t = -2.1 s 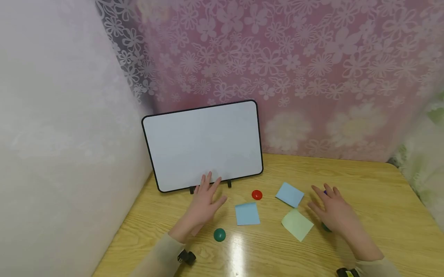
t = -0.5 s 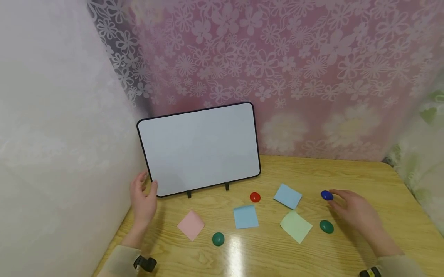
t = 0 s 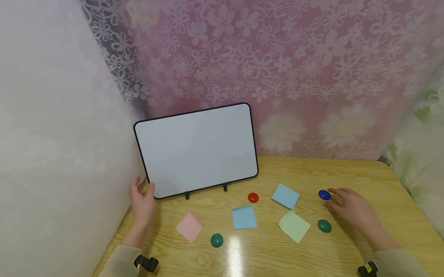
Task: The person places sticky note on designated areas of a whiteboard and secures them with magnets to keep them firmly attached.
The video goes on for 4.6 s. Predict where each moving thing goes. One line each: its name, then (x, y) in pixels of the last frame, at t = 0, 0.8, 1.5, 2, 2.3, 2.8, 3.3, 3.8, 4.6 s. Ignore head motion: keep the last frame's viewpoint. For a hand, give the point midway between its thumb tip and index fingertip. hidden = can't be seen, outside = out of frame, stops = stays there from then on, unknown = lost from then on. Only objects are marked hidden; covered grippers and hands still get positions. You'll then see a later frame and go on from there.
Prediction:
right hand: (330, 196) (328, 196) (328, 195) (326, 194) (327, 195) (327, 195) (328, 195) (321, 189) (263, 156)

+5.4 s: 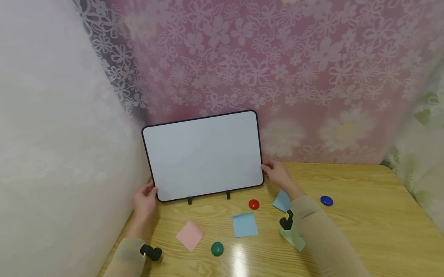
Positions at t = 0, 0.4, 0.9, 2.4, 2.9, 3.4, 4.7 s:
black-framed whiteboard: (205, 156) (217, 153) (231, 149) stops
left hand: (161, 185) (172, 177) (185, 170) (186, 168) (187, 172) (199, 177) (228, 234)
right hand: (266, 165) (277, 166) (290, 166) (293, 169) (297, 177) (295, 184) (301, 198)

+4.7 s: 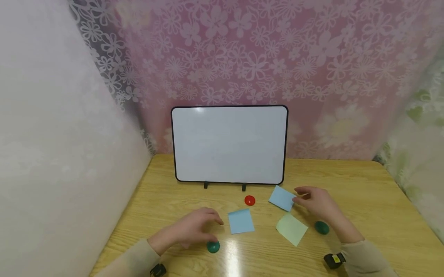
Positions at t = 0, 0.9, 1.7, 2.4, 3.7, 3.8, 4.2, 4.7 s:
round green magnet: (213, 246) (213, 245) (213, 246) (213, 246) (216, 241) (216, 240) stops
left hand: (225, 231) (226, 248) (221, 248) (219, 248) (221, 243) (222, 242) (222, 240) (222, 238)

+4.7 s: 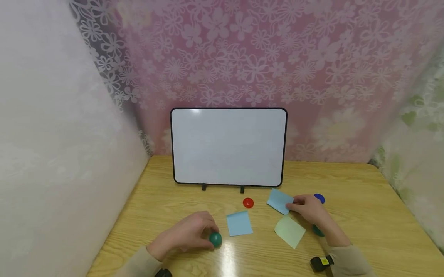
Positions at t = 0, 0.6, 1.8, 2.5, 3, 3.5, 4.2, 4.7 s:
blue sticky note: (280, 202) (283, 199) (282, 193) (278, 196) (275, 193) (272, 180) (269, 166) (266, 161)
round green magnet: (216, 239) (216, 233) (216, 223) (215, 223) (215, 218) (218, 211) (222, 191) (228, 179)
left hand: (221, 240) (221, 234) (222, 226) (221, 225) (220, 221) (223, 213) (228, 192) (233, 182)
right hand: (293, 204) (294, 203) (294, 193) (292, 197) (289, 194) (285, 182) (282, 166) (279, 161)

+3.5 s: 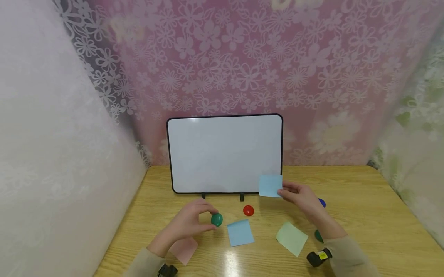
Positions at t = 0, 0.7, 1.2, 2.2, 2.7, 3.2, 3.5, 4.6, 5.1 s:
blue sticky note: (271, 185) (267, 171) (263, 167) (262, 157) (260, 152) (260, 149) (259, 147) (259, 140) (261, 137)
round green magnet: (216, 219) (220, 198) (226, 186) (239, 170) (237, 160) (240, 156) (242, 151) (255, 138) (256, 129)
left hand: (222, 221) (226, 200) (232, 189) (244, 172) (243, 162) (245, 157) (247, 153) (259, 140) (261, 131)
right hand: (283, 187) (280, 171) (277, 166) (275, 158) (273, 152) (273, 149) (272, 147) (271, 140) (272, 137)

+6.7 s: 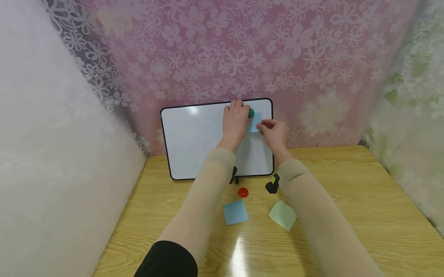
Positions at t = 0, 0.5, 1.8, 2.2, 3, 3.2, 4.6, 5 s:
left hand: (254, 115) (253, 114) (250, 113) (251, 115) (247, 128) (248, 135) (242, 194) (228, 189)
right hand: (264, 123) (262, 121) (266, 123) (268, 125) (269, 130) (269, 132) (281, 176) (294, 182)

